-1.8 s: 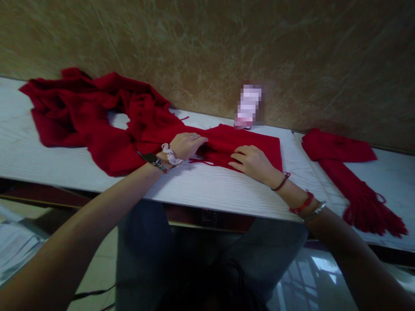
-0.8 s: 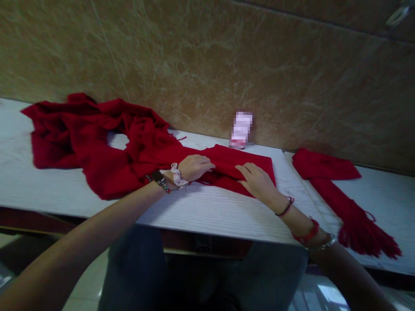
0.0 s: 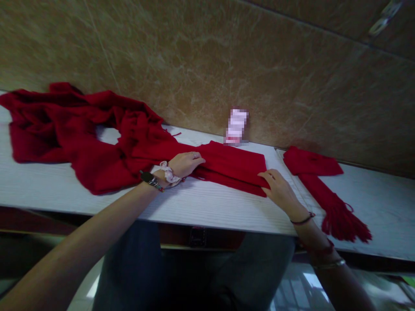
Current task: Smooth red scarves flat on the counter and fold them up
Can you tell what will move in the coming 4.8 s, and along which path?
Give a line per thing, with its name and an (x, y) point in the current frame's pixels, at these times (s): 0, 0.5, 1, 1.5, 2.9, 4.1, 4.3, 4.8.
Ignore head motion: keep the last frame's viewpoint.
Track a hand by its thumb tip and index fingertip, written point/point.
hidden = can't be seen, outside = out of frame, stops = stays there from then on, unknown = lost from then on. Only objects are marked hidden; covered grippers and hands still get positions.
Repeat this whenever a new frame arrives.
left hand: (198, 162)/(204, 163) (199, 163)/(204, 163) (199, 164)/(200, 163) (195, 165)/(199, 164) (206, 179)/(212, 174) (210, 197)/(222, 184) stops
right hand: (263, 183)/(256, 176) (262, 187)/(259, 184) (268, 185)/(262, 183) (268, 192)/(262, 189) (264, 198)/(259, 198) (218, 156)/(213, 153) (221, 151)/(217, 149) (218, 147)/(215, 146)

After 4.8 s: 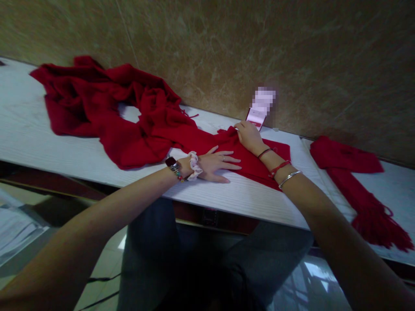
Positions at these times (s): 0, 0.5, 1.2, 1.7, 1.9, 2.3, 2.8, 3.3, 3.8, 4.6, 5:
red scarf: (230, 143) (230, 143) (234, 150) (234, 156) (235, 153) (236, 152) (235, 151) (237, 153) (241, 157) (238, 153) (244, 154)
left hand: (228, 183)/(241, 170) (228, 183)/(241, 171) (232, 176)/(237, 159) (226, 162)/(228, 150) unknown
right hand: (238, 131)/(234, 130) (232, 126)/(230, 128) (241, 149)/(231, 142) (232, 146)/(223, 138) (244, 143)/(239, 135) (250, 154)/(242, 145) (253, 155)/(246, 143) (280, 145)/(281, 138) (264, 155)/(265, 147) (260, 154)/(258, 143) (251, 156)/(247, 145)

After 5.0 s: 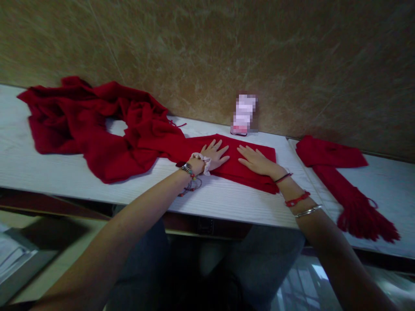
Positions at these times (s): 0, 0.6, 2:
red scarf: (232, 159) (237, 157) (243, 155)
left hand: (229, 157)/(228, 148) (233, 168)/(235, 154) (226, 160)/(229, 151)
right hand: (237, 160)/(235, 150) (245, 165)/(246, 150) (267, 153)/(262, 144)

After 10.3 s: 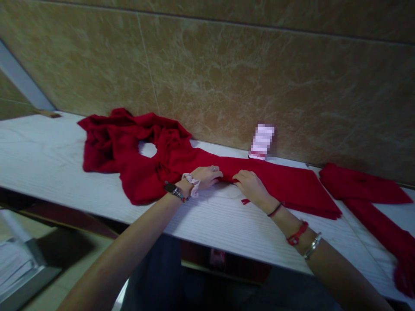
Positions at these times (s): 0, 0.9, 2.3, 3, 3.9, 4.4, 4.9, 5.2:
red scarf: (233, 168) (233, 180) (245, 172) (245, 177) (245, 174) (249, 176) (245, 176) (246, 179)
left hand: (217, 180)/(221, 179) (218, 195)/(219, 186) (238, 190)/(245, 184) (236, 192)/(242, 186) (236, 192)/(241, 185) (234, 169)/(236, 161) (222, 164)/(221, 155) (236, 171)/(238, 164)
right hand: (235, 182)/(232, 181) (227, 174)/(220, 169) (250, 156)/(249, 156) (246, 164)/(245, 165) (245, 155)/(243, 154) (263, 160)/(258, 156) (269, 162)/(262, 159) (260, 166)/(255, 161)

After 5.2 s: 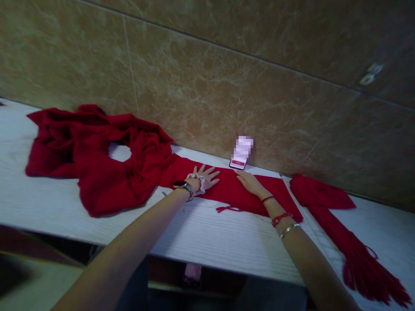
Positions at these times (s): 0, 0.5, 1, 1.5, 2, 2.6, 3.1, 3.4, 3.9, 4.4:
red scarf: (227, 187) (221, 185) (221, 185) (223, 186) (218, 185) (219, 187) (212, 186) (209, 188) stops
left hand: (217, 180)/(219, 172) (203, 178)/(204, 170) (199, 180)/(199, 170) (201, 184)/(199, 173) (210, 183)/(206, 173) (192, 182)/(192, 169) (191, 188)/(191, 176) (174, 185)/(180, 174) (145, 131)/(144, 131) (154, 162)/(152, 147)
right hand: (240, 176)/(235, 170) (238, 182)/(235, 172) (239, 188)/(241, 177) (244, 181)/(245, 174) (229, 188)/(229, 177) (239, 185)/(240, 174) (219, 205)/(216, 190) (224, 210)/(220, 192) (225, 204)/(222, 191) (225, 203)/(222, 190)

